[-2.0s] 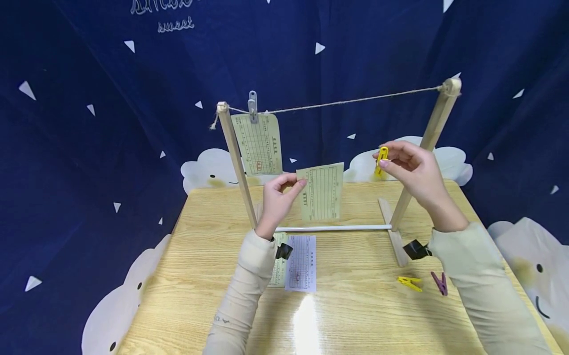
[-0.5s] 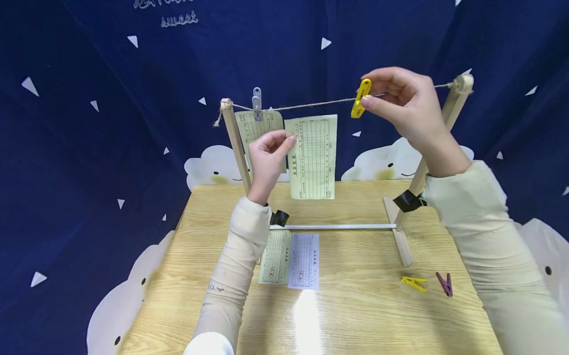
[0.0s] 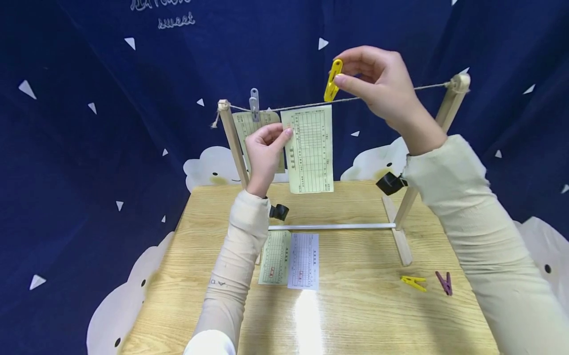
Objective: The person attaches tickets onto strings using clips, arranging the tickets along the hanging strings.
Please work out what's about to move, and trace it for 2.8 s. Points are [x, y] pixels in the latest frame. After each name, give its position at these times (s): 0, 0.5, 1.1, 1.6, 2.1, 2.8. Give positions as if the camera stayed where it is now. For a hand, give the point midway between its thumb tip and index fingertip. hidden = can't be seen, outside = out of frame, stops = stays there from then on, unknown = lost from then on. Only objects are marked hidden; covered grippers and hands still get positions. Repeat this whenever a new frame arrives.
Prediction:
yellow plastic clip: [333, 81] [318, 80] [309, 94] [305, 102] stops
right hand: [338, 73] [321, 68] [309, 79] [305, 86] [303, 88] [304, 92]

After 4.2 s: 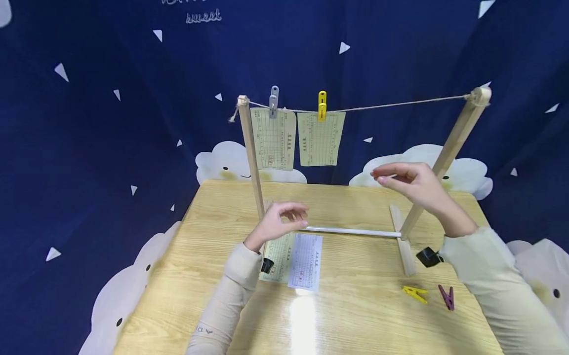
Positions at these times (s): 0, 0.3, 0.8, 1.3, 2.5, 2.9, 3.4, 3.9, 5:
purple plastic clip: [448, 298] [448, 298] [448, 298] [448, 298] [447, 296] [446, 297] [444, 299] [443, 300] [438, 307]
left hand: [308, 216] [300, 244] [293, 246] [291, 244] [303, 238] [303, 240] [302, 243] [300, 248] [298, 250]
right hand: [379, 175] [393, 206] [424, 240] [432, 263] [450, 292] [450, 291] [448, 294] [445, 289] [445, 301]

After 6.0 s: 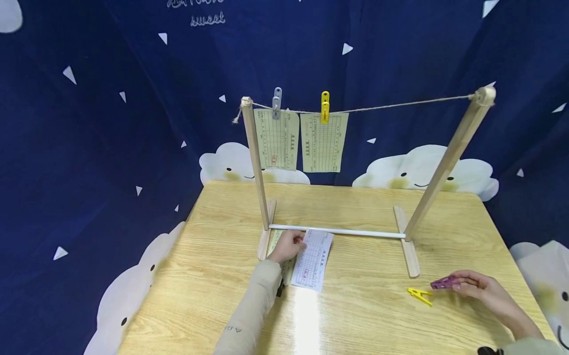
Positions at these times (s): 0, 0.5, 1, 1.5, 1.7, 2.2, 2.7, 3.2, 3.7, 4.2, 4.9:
white paper ticket: [312, 260] [316, 258] [320, 249] [326, 240] [328, 237] [339, 226] [346, 217] [354, 206] [358, 197] [363, 187] [372, 162]
purple plastic clip: [445, 283] [444, 274] [446, 263] [444, 253] [441, 249] [438, 233] [438, 217] [441, 200] [445, 185] [450, 163] [448, 121]
left hand: [308, 243] [311, 242] [313, 238] [319, 231] [321, 227] [329, 217] [335, 210] [339, 198] [341, 188] [346, 175] [353, 154]
right hand: [455, 278] [456, 271] [455, 260] [454, 250] [451, 246] [448, 231] [449, 216] [452, 199] [459, 184] [465, 161] [463, 115]

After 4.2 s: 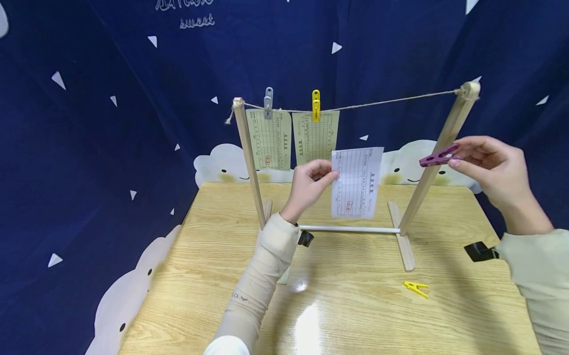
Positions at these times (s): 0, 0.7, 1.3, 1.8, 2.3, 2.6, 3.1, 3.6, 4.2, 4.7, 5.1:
white paper ticket: [356, 183] [364, 159] [368, 151] [367, 145] stops
purple plastic clip: [439, 157] [435, 116] [416, 84] [399, 77] [386, 76] [379, 80] [376, 85] [371, 98] [369, 100] stops
left hand: [339, 172] [345, 152] [349, 138] stops
right hand: [453, 154] [449, 110] [429, 80] [410, 74] [394, 70] [384, 73] [384, 75] [372, 88] [369, 92] [377, 84] [394, 93]

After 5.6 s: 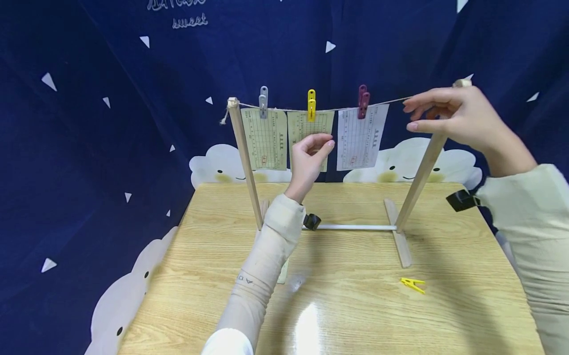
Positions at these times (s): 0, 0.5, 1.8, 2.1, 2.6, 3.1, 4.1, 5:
pale green stamped ticket: [284, 273] [284, 273] [284, 273] [284, 273] [284, 273] [284, 273] [277, 256] [280, 260]
left hand: [334, 140] [323, 164] [284, 225] [282, 228] [277, 233] [277, 234] [279, 237] [281, 242]
right hand: [409, 117] [419, 151] [430, 238] [430, 247] [428, 263] [421, 273] [416, 281] [414, 283]

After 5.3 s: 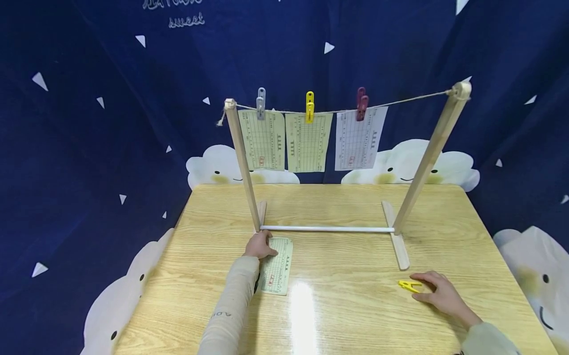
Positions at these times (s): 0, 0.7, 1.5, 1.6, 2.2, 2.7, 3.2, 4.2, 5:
pale green stamped ticket: [276, 266] [276, 270] [279, 264] [279, 264] [281, 258] [285, 251] [289, 242] [308, 225] [327, 206]
yellow plastic clip: [410, 286] [411, 286] [414, 281] [415, 280] [417, 270] [421, 260] [429, 251] [444, 216] [456, 175]
left hand: [277, 245] [275, 244] [276, 241] [276, 240] [277, 236] [281, 231] [285, 226] [298, 208] [321, 185]
right hand: [412, 285] [414, 284] [420, 280] [421, 279] [424, 268] [428, 257] [438, 248] [453, 215] [463, 174]

